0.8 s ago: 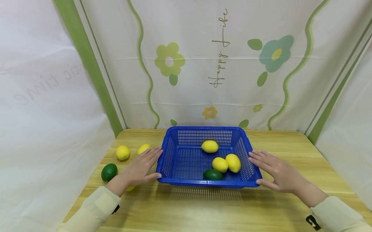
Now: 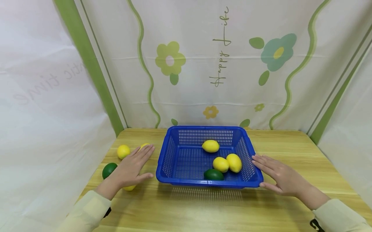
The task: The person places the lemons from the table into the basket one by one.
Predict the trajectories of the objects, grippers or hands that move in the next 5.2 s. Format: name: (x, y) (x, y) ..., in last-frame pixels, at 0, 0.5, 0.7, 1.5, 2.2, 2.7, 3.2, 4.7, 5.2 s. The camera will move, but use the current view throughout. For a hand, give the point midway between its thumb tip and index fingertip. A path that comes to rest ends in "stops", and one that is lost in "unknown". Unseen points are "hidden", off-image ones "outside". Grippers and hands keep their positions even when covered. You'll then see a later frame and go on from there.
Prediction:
left hand: (152, 163) (144, 165) (141, 165) (125, 168) (114, 168) (111, 170) (113, 169) (115, 172) (114, 172)

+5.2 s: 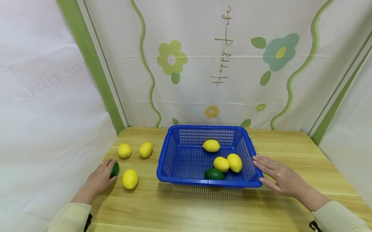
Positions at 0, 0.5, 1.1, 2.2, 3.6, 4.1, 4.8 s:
dark green lemon: (112, 170) (112, 170) (111, 170) (109, 161) (119, 152) (123, 149) (134, 145)
left hand: (114, 170) (115, 170) (113, 171) (110, 162) (120, 152) (125, 150) (135, 146)

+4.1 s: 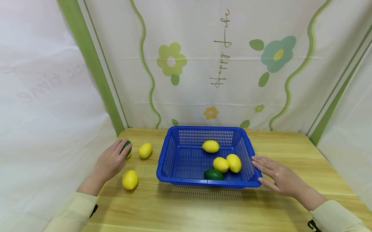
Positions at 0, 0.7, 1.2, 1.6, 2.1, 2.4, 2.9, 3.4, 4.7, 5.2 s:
dark green lemon: (124, 149) (134, 146) (143, 145) (151, 144) (164, 144) (172, 145) (182, 147) (186, 150) (186, 155) (182, 158)
left hand: (125, 150) (136, 146) (145, 146) (154, 146) (166, 146) (174, 147) (183, 149) (188, 152) (190, 158) (189, 154)

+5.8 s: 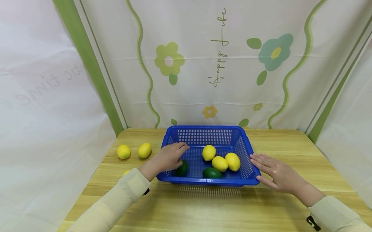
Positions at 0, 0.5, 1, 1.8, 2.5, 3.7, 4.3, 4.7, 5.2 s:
left hand: (185, 154) (181, 151) (169, 145) (148, 147) (139, 159) (137, 176) (137, 180) stops

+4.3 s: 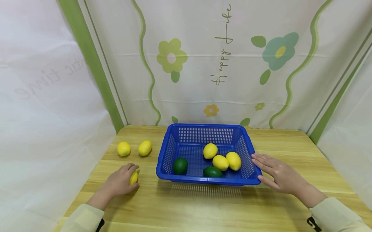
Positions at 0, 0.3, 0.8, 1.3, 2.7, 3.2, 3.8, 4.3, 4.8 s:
yellow lemon: (131, 177) (130, 177) (130, 178) (130, 177) (132, 164) (135, 158) (136, 153) (139, 148) (145, 145)
left hand: (137, 177) (136, 178) (134, 179) (134, 179) (137, 164) (139, 158) (140, 152) (145, 147) (152, 143)

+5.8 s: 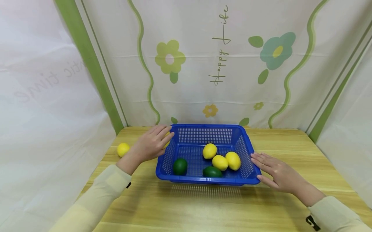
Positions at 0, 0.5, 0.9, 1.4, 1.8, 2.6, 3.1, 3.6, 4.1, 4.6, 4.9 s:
yellow lemon: (163, 140) (173, 141) (177, 142) (181, 144) (182, 145) (182, 148) (180, 149) (180, 150) (196, 145) stops
left hand: (169, 140) (179, 142) (184, 144) (187, 146) (188, 148) (188, 150) (186, 152) (185, 152) (184, 150) stops

